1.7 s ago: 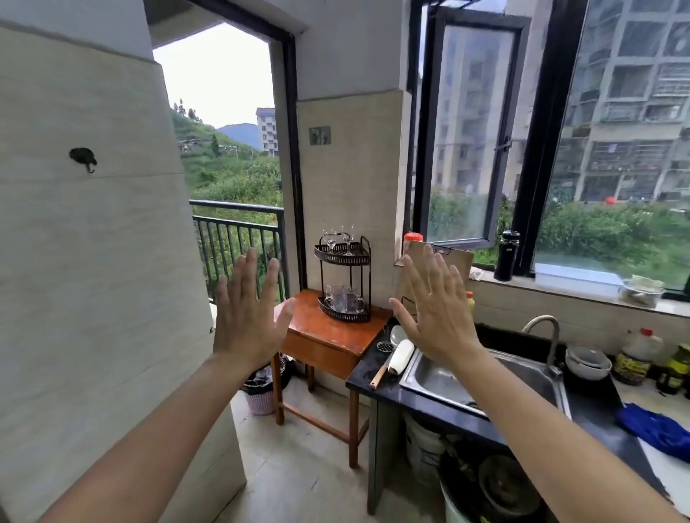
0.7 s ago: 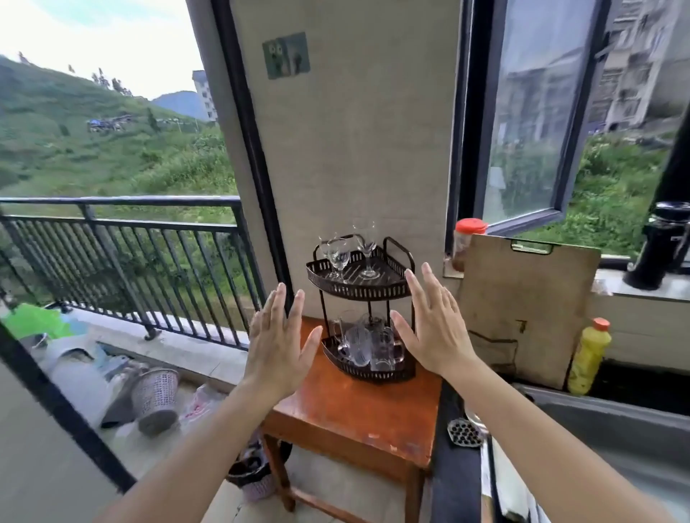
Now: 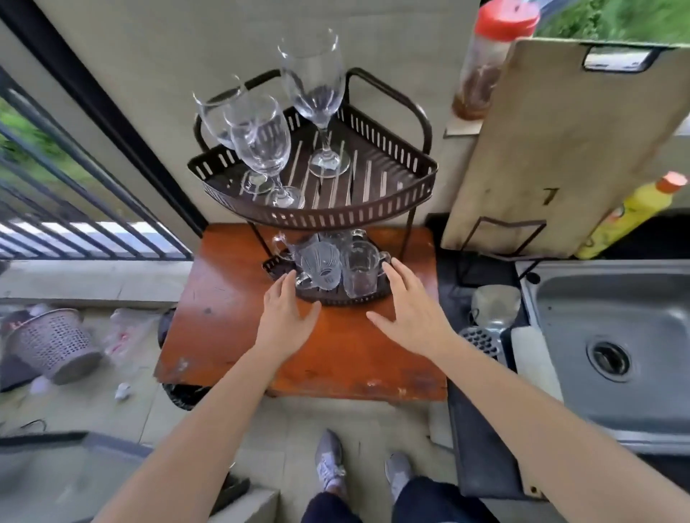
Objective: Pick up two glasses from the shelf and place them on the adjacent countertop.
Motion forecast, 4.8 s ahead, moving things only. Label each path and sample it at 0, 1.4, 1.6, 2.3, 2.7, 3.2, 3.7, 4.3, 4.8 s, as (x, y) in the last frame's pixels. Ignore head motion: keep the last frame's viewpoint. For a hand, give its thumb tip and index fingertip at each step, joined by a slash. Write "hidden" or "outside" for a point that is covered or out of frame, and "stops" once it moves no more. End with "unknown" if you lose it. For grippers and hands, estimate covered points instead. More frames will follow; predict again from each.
ribbed glass mug: (321, 265) (331, 271) (416, 290) hidden hidden hidden hidden hidden hidden
faceted glass mug: (361, 269) (411, 290) (504, 342) hidden hidden hidden hidden hidden hidden
left hand: (318, 302)/(293, 270) (349, 291)/(320, 251) (431, 318)/(414, 266) unknown
right hand: (370, 308)/(387, 259) (382, 301)/(432, 269) (464, 348)/(541, 332) unknown

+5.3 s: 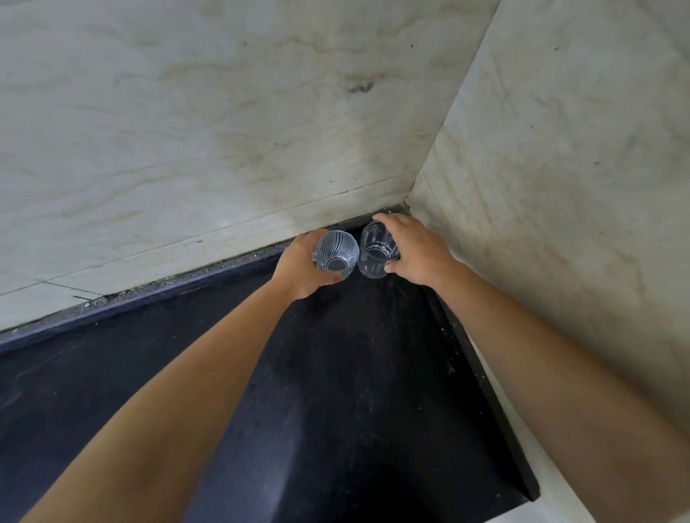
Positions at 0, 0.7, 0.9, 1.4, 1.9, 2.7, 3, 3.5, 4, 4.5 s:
left hand: (343, 276)/(330, 236) (110, 376)/(17, 344) outside unknown
right hand: (388, 268)/(379, 211) (256, 287)/(274, 210) (66, 453)/(57, 354) unknown

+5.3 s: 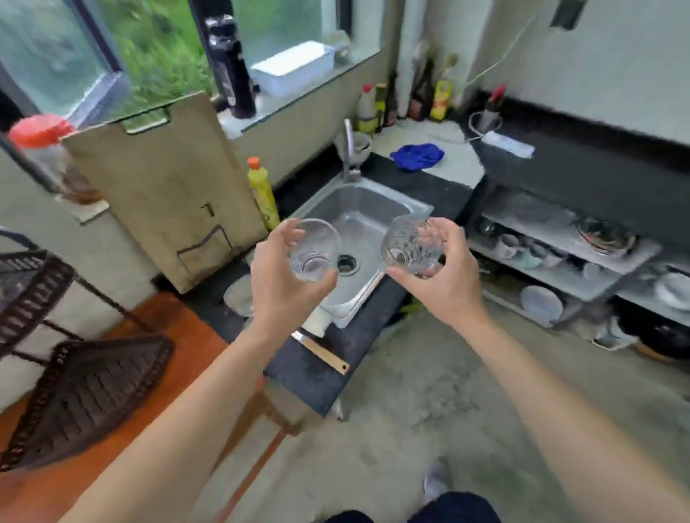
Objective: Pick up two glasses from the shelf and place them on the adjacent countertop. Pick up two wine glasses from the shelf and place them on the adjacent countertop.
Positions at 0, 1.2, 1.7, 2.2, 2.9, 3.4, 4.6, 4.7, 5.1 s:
smooth glass mug: (314, 251) outside outside outside outside outside stops
grid-patterned glass mug: (411, 246) outside outside outside outside stops
left hand: (333, 269)/(301, 224) outside outside outside outside outside outside/(682, 128) (678, 183)/(639, 174) (434, 263)/(378, 274)
right hand: (388, 267)/(427, 223) outside outside outside outside outside (683, 126)/(670, 73) (638, 158)/(620, 104) (417, 214)/(384, 164)

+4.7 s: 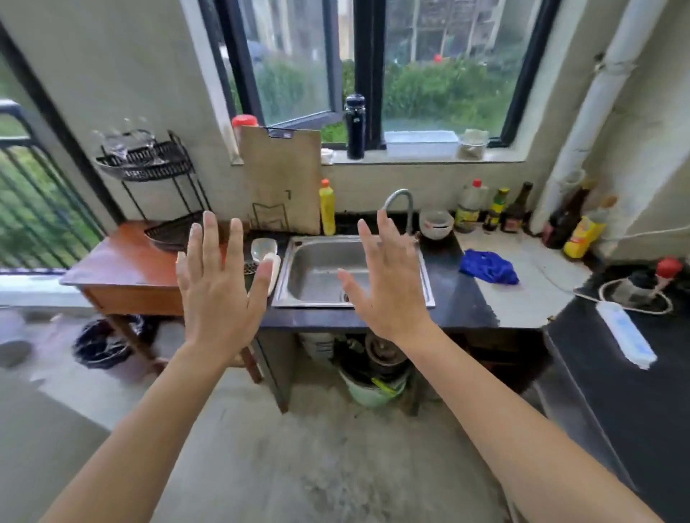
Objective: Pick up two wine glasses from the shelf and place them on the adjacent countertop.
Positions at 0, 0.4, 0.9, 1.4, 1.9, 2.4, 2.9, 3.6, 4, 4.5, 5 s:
small round wine glass: hidden hidden (108, 146) (108, 146) (106, 139) (102, 139) (156, 129) (304, 276) (492, 446) outside hidden
small tulip wine glass: hidden hidden (117, 149) (117, 149) (113, 147) (125, 142) (203, 145) (319, 379) outside hidden hidden
left hand: (262, 261)/(232, 226) (170, 212)/(141, 192) (110, 144)/(77, 131) (95, 124)/(81, 114) (95, 126)/(108, 129) (107, 136)/(95, 120) (155, 128)/(153, 108) (283, 283)/(317, 243) (482, 480)/(540, 425) outside unknown
right hand: (342, 269)/(363, 221) (228, 210)/(237, 177) (161, 142)/(170, 116) (134, 125)/(150, 105) (104, 147)/(115, 128) (108, 137)/(129, 123) (179, 136)/(202, 123) (275, 336)/(318, 357) outside unknown

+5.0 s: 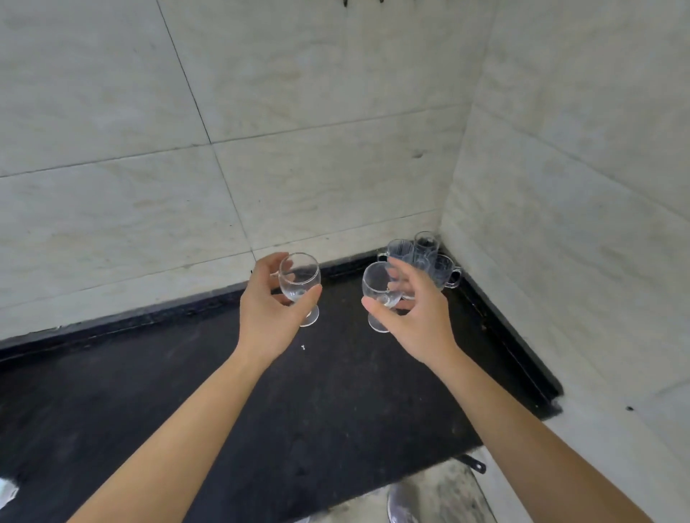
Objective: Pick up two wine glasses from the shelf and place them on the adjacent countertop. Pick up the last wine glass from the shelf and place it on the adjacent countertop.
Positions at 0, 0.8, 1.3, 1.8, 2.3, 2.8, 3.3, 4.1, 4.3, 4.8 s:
small round wine glass: (300, 285) (337, 272) stops
small tulip wine glass: (381, 291) (366, 268) stops
left hand: (318, 286)/(289, 253) (346, 272)/(335, 257) (347, 269)/(326, 245) (217, 185)/(186, 159) unknown
right hand: (365, 300)/(387, 257) (360, 269)/(373, 251) (358, 265)/(376, 241) (292, 174)/(302, 138) outside unknown

